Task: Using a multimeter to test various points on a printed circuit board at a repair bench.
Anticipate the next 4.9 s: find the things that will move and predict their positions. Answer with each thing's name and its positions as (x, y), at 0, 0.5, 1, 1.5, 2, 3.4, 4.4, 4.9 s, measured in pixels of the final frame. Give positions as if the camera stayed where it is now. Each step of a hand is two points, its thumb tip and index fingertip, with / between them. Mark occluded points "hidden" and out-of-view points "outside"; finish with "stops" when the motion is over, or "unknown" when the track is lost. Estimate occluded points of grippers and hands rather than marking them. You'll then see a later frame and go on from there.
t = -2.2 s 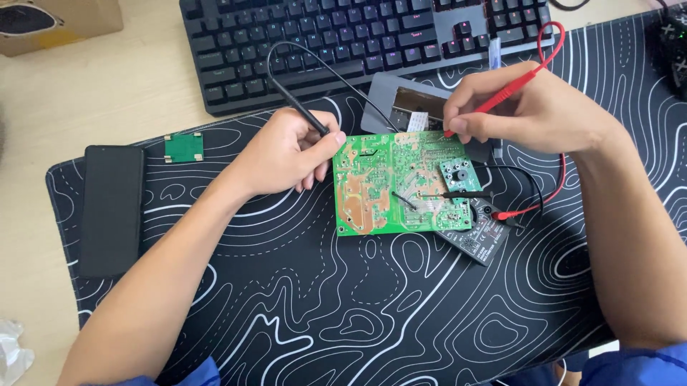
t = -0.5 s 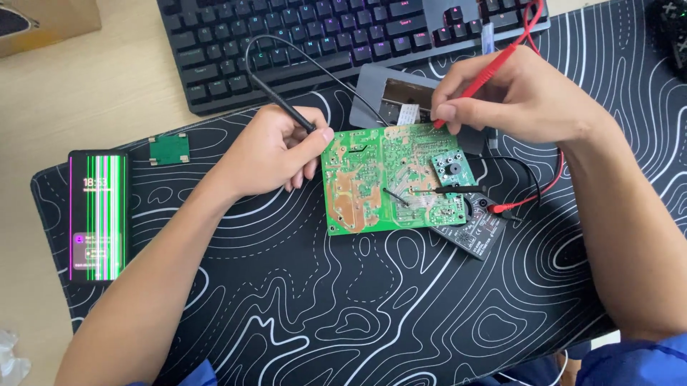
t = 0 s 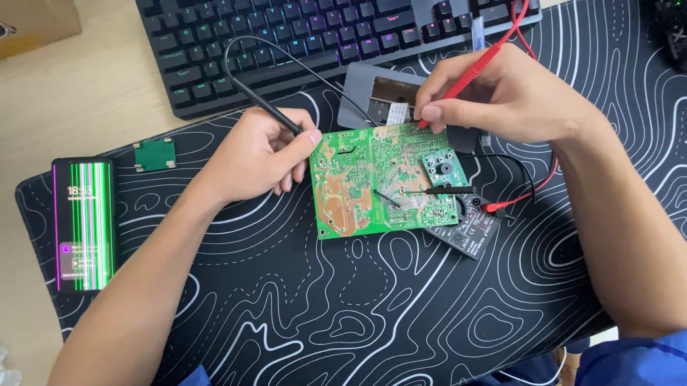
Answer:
red multimeter probe: (459, 85) (462, 83) (464, 85) (458, 90) (463, 88) (475, 87) (487, 126) (489, 137)
right hand: (425, 113)/(418, 116) (428, 110)/(426, 119) (427, 117)/(425, 120) (422, 122)/(421, 119) (427, 121)/(427, 119) (437, 117)/(437, 120) (447, 142)/(444, 145) (452, 146)/(447, 151)

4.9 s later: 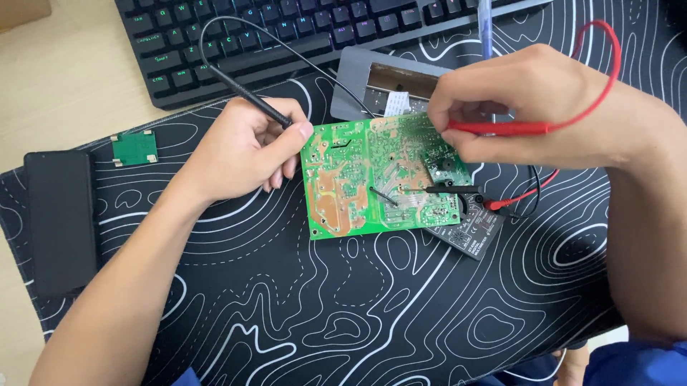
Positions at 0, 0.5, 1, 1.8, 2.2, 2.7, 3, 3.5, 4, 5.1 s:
red multimeter probe: (497, 129) (501, 133) (513, 120) (524, 105) (517, 101) (514, 101) (500, 107) (507, 101) (516, 96) (512, 5)
right hand: (456, 139)/(450, 144) (460, 145)/(451, 146) (466, 139)/(457, 138) (476, 127)/(466, 131) (466, 125)/(457, 125) (460, 128)/(451, 128) (450, 127)/(439, 126) (456, 123)/(450, 125) (463, 122)/(462, 124) outside/(499, 22)

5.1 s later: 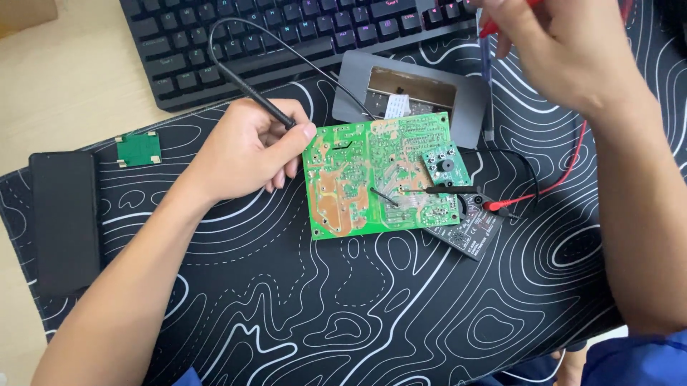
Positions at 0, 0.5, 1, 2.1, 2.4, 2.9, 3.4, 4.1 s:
red multimeter probe: (510, 11) (514, 13) (520, 15) (390, 159) (395, 143) (366, 124) (352, 127) (354, 145)
blue pen: (486, 66) (486, 66) (486, 66) (486, 66) (486, 66) (491, 80) (596, 71) (501, 54)
left hand: (310, 127)/(298, 154) (310, 129)/(301, 152) (311, 127)/(299, 153) (370, 201)/(336, 190) (352, 164)/(346, 183) (365, 167)/(377, 150) (370, 168)/(377, 159) (351, 168)/(376, 173)
right hand: outside/(498, 28) (477, 7)/(492, 39) (486, 16)/(496, 52) (392, 178)/(379, 158) (472, 145)/(426, 135) (488, 103)/(502, 118) (597, 98)/(595, 106) (511, 73)/(513, 78)

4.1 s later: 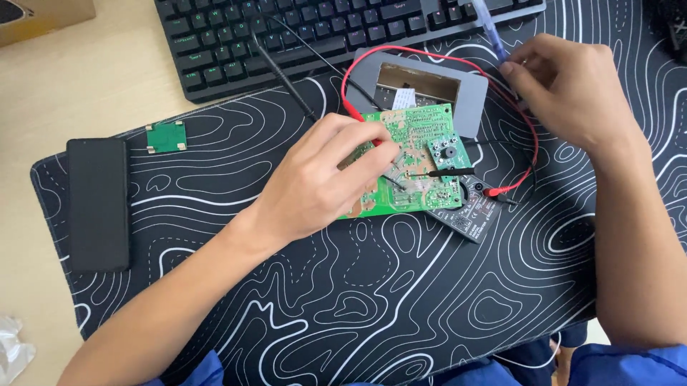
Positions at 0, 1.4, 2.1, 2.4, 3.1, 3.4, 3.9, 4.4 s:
red multimeter probe: (366, 129) (369, 115) (390, 107) (405, 115) (350, 130) (352, 143) (352, 154) (342, 158)
blue pen: (500, 51) (485, 56) stops
left hand: (363, 151)/(385, 152) (360, 151)/(389, 151) (402, 157)/(406, 152) (403, 177)/(403, 165) (365, 130)/(367, 107) (366, 140)/(372, 131) (366, 154)/(373, 140) (359, 155)/(362, 148)
right hand: (509, 69)/(511, 73) (480, 75)/(499, 84) (502, 68)/(510, 62) (485, 86)/(467, 105) (494, 246)/(473, 254) (464, 205)/(478, 207) (411, 176)/(409, 164) (427, 164)/(428, 156)

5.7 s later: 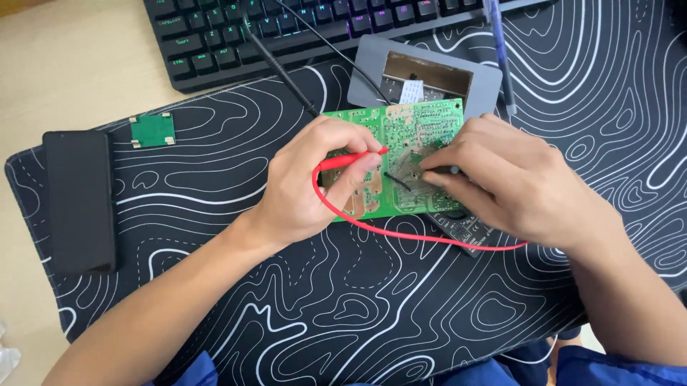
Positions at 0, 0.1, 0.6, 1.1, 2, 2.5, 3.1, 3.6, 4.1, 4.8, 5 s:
red multimeter probe: (350, 160) (351, 160) (350, 161) (351, 160) (350, 160) (352, 161) (352, 161) (352, 161) (353, 161) (352, 171) (378, 227)
left hand: (375, 157)/(365, 152) (375, 157)/(365, 152) (375, 158)/(367, 154) (374, 156)/(365, 151) (373, 157)/(365, 156) (374, 159)/(365, 157) (374, 159)/(366, 157) (374, 159)/(366, 157) (373, 159)/(367, 157) (385, 170)/(369, 165) (404, 220)/(391, 214)
right hand: (432, 180)/(431, 167) (425, 180)/(429, 169) (432, 179)/(427, 170) (431, 177)/(439, 148) (422, 161)/(474, 195) (419, 171)/(468, 193) (423, 170)/(471, 195) (429, 167)/(484, 191) (423, 161)/(480, 197) (452, 225)/(436, 236) (391, 256)/(417, 202)

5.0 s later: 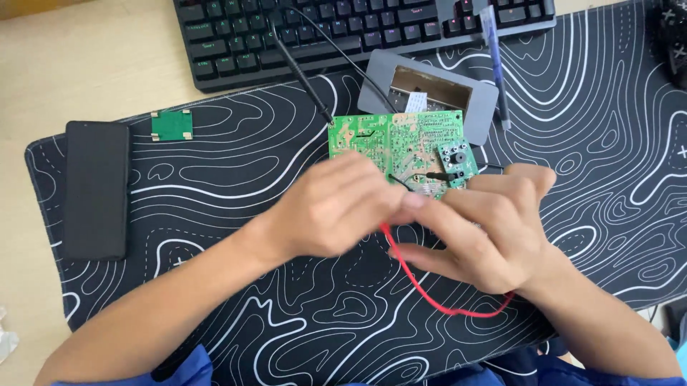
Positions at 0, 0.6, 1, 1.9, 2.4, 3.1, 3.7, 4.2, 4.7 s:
red multimeter probe: (381, 218) (435, 191) (455, 214) (458, 231) (447, 192) (441, 154) (440, 151) (438, 159) (420, 113)
left hand: (406, 211)/(394, 208) (414, 205)/(402, 186) (412, 206)/(409, 182) (408, 210)/(391, 202) (400, 193)/(394, 191) (401, 174)/(399, 160) (390, 163)/(394, 153) (386, 164)/(393, 158) (383, 148)/(375, 145)
right hand: (392, 248)/(417, 196) (492, 198)/(503, 185) (465, 230)/(460, 210) (432, 223)/(433, 211) (494, 206)/(502, 191) (523, 141)/(535, 136) (521, 141)/(530, 138) (513, 145)/(519, 148) (645, 208)/(644, 163)

